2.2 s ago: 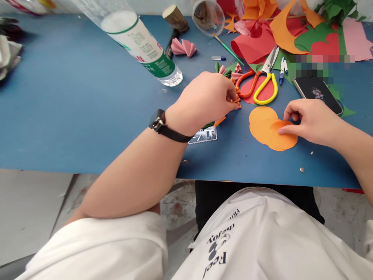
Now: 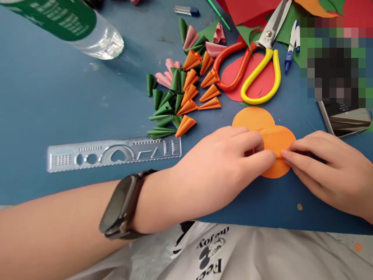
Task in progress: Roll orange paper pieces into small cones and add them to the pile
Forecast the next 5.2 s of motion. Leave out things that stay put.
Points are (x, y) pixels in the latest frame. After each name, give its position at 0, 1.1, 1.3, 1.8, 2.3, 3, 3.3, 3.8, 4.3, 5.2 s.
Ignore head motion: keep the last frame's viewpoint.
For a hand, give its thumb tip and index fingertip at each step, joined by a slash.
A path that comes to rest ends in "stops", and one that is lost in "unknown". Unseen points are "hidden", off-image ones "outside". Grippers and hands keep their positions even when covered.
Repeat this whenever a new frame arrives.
orange paper circle: (277, 142) (278, 144) (277, 143) (278, 142) (277, 145) (277, 144) (277, 145) (276, 145) (282, 157) (273, 153)
left hand: (261, 156)/(263, 162) (260, 166)/(265, 162) (260, 166)/(265, 162) (259, 167)/(264, 162) (257, 169)/(265, 162) (254, 172)/(258, 166) (256, 173)/(260, 166) (263, 161)/(262, 161) (251, 159)/(260, 170) (265, 164)/(255, 171)
right hand: (295, 160)/(279, 163) (291, 166)/(279, 162) (290, 165)/(280, 161) (297, 167)/(276, 160) (296, 174)/(292, 184) (296, 176)/(295, 185) (291, 174)/(277, 166) (288, 161)/(287, 155) (290, 175)/(287, 182) (284, 175)/(276, 165)

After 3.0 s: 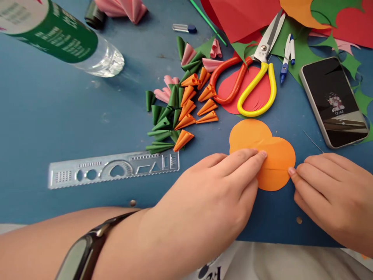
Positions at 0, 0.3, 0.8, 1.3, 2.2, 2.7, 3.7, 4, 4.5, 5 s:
orange paper circle: (275, 154) (275, 154) (274, 155) (281, 169) (271, 164) (265, 160) (263, 156) (262, 155) (260, 155) (263, 154)
left hand: (253, 186)/(256, 177) (255, 186)/(259, 177) (260, 174)/(261, 173) (249, 173)/(259, 183) (263, 177)/(254, 183) (252, 166)/(245, 174) (246, 152)/(238, 168) (241, 154)/(237, 170) (239, 152)/(236, 171) (244, 160)/(247, 168)
right hand: (295, 187)/(294, 196) (290, 185)/(275, 177) (287, 172)/(285, 167) (288, 187)/(285, 195) (283, 186)/(274, 178) (282, 173)/(274, 164) (278, 173)/(267, 155) (278, 174)/(261, 157) stops

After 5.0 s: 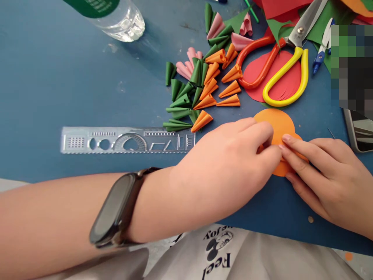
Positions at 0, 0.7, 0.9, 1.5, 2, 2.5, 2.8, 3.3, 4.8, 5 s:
orange paper circle: (282, 148) (283, 149) (283, 148) (283, 148) (288, 150) (285, 152) (291, 163) (308, 169) (313, 178) (312, 180)
left hand: (265, 150)/(262, 159) (252, 173)/(257, 172) (251, 174)/(255, 171) (252, 174)/(253, 178) (275, 155)/(269, 146) (273, 158)/(265, 155) (264, 160)/(297, 147) (284, 177)/(303, 185) (300, 184)/(299, 169) (301, 181)/(308, 170)
right hand: (291, 170)/(279, 148) (298, 174)/(277, 160) (297, 177)/(289, 166) (303, 183)/(299, 171) (301, 172)/(300, 169) (302, 165)/(292, 156) (312, 166)/(299, 178) (322, 162)/(311, 170) (306, 176)/(328, 154) (307, 181)/(327, 146)

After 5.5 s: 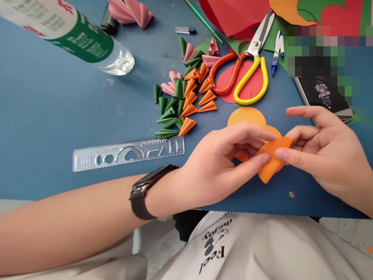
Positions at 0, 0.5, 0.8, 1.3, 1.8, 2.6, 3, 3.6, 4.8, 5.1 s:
orange paper circle: (273, 156) (274, 157) (274, 156) (269, 164) (271, 165) (266, 161) (268, 156) stops
left hand: (266, 160)/(277, 147) (270, 161)/(276, 140) (269, 160)/(278, 134) (271, 154)/(272, 157) (271, 158)/(280, 158) (271, 154)/(275, 153) (264, 143)/(266, 147) (257, 144)/(261, 151) (260, 146)/(264, 149) (259, 144)/(264, 148)
right hand: (269, 163)/(287, 115) (274, 146)/(299, 116) (272, 149)/(289, 115) (267, 161)/(279, 119) (268, 157)/(278, 121) (271, 151)/(279, 127) (275, 141)/(271, 128) (273, 141)/(268, 149) (277, 166)/(277, 158) (265, 170)/(270, 143)

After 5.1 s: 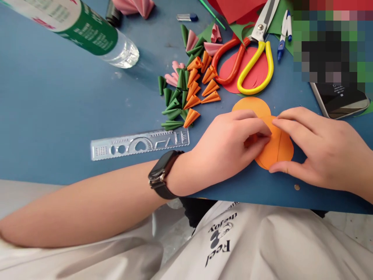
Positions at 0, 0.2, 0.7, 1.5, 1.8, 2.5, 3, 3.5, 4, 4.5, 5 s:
orange paper circle: (272, 149) (271, 150) (272, 157) (276, 154) (287, 134) (285, 118) (283, 134) (279, 135) (279, 132) (270, 136) (276, 156)
left hand: (263, 136)/(268, 140) (263, 132)/(267, 137) (286, 162)/(286, 136) (277, 168)/(294, 146) (275, 145)/(272, 147) (281, 141)/(267, 135) (264, 143)/(270, 142) (277, 144)/(269, 123) (280, 153)/(275, 118) (283, 155)/(271, 131) (286, 163)/(281, 150)
right hand: (269, 163)/(274, 134) (271, 156)/(274, 140) (283, 140)/(283, 141) (291, 139)/(295, 141) (294, 134)/(298, 126) (289, 134)/(293, 124) (287, 142)/(296, 150) (285, 135)/(303, 122) (272, 154)/(297, 102) (283, 151)/(301, 107) (281, 148)/(301, 113)

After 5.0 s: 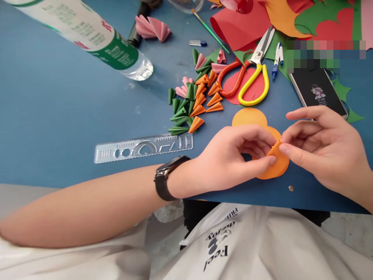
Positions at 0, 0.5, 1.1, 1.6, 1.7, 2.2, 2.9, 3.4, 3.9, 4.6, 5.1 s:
orange paper circle: (271, 157) (276, 167) (268, 164) (260, 156) (260, 156) (262, 152) (275, 142) (274, 141) (271, 143) (267, 141) (268, 139)
left hand: (280, 163)/(275, 152) (280, 160)/(276, 162) (272, 158)/(266, 165) (271, 156)/(269, 158) (272, 158)/(271, 156) (272, 160)/(272, 137) (276, 147)/(267, 118) (278, 144)/(261, 138) (268, 146)/(258, 143) (258, 142)/(254, 149) (262, 149)/(253, 154)
right hand: (274, 149)/(290, 121) (273, 150)/(281, 129) (269, 157)/(279, 135) (269, 158)/(280, 138) (272, 152)/(280, 138) (283, 142)/(283, 137) (269, 153)/(287, 127) (270, 149)/(291, 131) (275, 142)/(290, 130) (273, 141)/(269, 150) (271, 149)/(278, 162)

